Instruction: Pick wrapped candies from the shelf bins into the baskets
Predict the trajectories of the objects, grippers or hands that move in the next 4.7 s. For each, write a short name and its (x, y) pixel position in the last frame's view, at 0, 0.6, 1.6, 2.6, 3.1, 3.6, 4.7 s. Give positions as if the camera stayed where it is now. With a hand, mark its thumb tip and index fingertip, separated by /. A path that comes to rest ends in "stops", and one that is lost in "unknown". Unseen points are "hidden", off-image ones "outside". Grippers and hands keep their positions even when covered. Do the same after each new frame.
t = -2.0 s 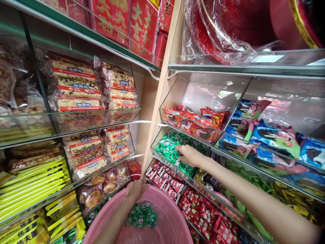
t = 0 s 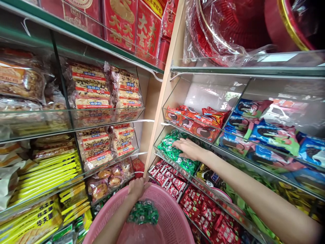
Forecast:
pink plastic basket: (141, 222) (142, 225) (142, 224) (142, 225) (142, 225) (142, 225) outside
handful of green wrapped candies: hidden hidden (179, 142) (176, 148) (177, 147) (178, 150) (150, 204)
right hand: (181, 155)/(174, 149) (181, 154)/(177, 148) (180, 154)/(173, 144) (180, 154)/(171, 148) (179, 156)/(174, 149) (179, 156)/(178, 151) (149, 208)/(146, 204)

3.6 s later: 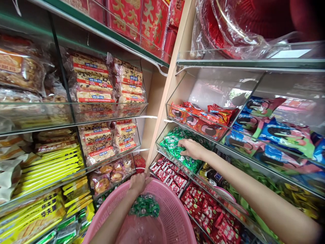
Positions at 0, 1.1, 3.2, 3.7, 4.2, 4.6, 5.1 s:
pink plastic basket: (143, 220) (142, 243) outside stops
handful of green wrapped candies: (181, 147) (152, 199) (147, 205) (147, 204) hidden hidden hidden
right hand: (182, 153)/(180, 149) (150, 203)/(147, 200) (145, 214)/(145, 200) (148, 208)/(148, 199) (144, 219)/(144, 205) (142, 224)/(143, 204) (141, 221)/(145, 203)

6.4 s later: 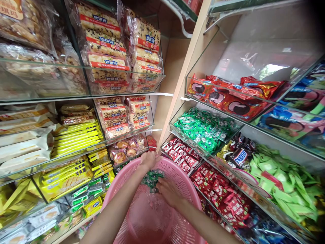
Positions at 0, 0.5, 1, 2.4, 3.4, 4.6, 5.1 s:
pink plastic basket: (152, 207) (153, 207) (153, 208) (154, 195) (153, 192) stops
right hand: (157, 194)/(158, 190) (154, 198)/(155, 192) (151, 207)/(153, 195) (214, 137)/(202, 134) (202, 134)/(204, 131) (201, 137)/(202, 135) (205, 139)/(205, 137)

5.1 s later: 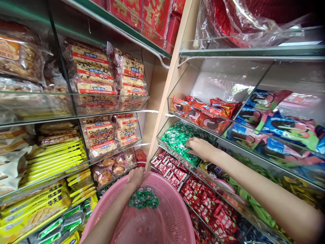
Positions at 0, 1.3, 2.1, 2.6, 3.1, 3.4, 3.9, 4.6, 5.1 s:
pink plastic basket: (142, 216) (141, 214) (141, 214) (141, 215) (141, 215) (141, 216) (141, 216) (141, 227) (139, 230)
handful of green wrapped candies: (188, 148) (187, 144) (189, 153) (188, 154) (189, 142) (186, 145) (185, 146) (150, 187) (145, 191)
right hand: (189, 152)/(189, 150) (187, 149)/(191, 147) (192, 161)/(190, 157) (189, 161)/(190, 157) (190, 147)/(189, 143) (187, 150)/(184, 145) (185, 152)/(182, 146) (153, 187)/(148, 183) (147, 190)/(144, 186)

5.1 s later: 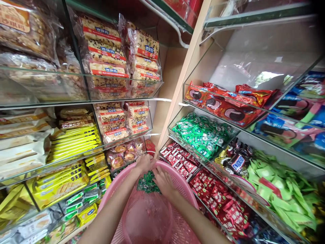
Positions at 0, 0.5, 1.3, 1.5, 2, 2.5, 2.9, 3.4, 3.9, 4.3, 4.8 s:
pink plastic basket: (148, 210) (148, 211) (148, 210) (148, 210) (148, 210) (148, 210) (147, 209) (148, 205) (151, 194) (150, 191) (150, 190)
right hand: (156, 177)/(153, 173) (154, 186)/(154, 173) (149, 185)/(152, 170) (150, 184)/(151, 170) (147, 181)/(152, 168) (154, 179)/(157, 168) (160, 179)/(160, 170) (163, 182)/(162, 170) (197, 134)/(205, 133) (193, 139)/(200, 135) (199, 136)/(202, 135)

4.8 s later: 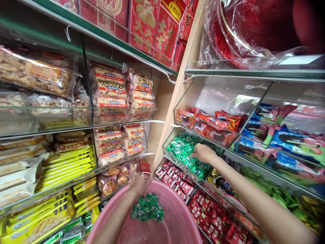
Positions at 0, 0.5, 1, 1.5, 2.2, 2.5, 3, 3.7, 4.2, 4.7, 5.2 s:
pink plastic basket: (146, 221) (147, 222) (146, 216) (147, 213) (147, 212) (147, 212) (148, 212) (147, 213) (147, 215) stops
handful of green wrapped candies: (194, 151) (195, 148) (188, 149) (189, 151) (194, 153) (192, 152) (190, 156) (193, 152) (192, 152) (191, 152) (196, 147)
right hand: (192, 155)/(195, 155) (194, 150)/(197, 152) (190, 155)/(184, 147) (191, 158)/(186, 152) (195, 159)/(192, 153) (194, 158)/(189, 150) (194, 159)/(188, 156) (191, 158)/(192, 153) (190, 157)/(192, 155) (190, 156)/(189, 153) (194, 149)/(193, 145)

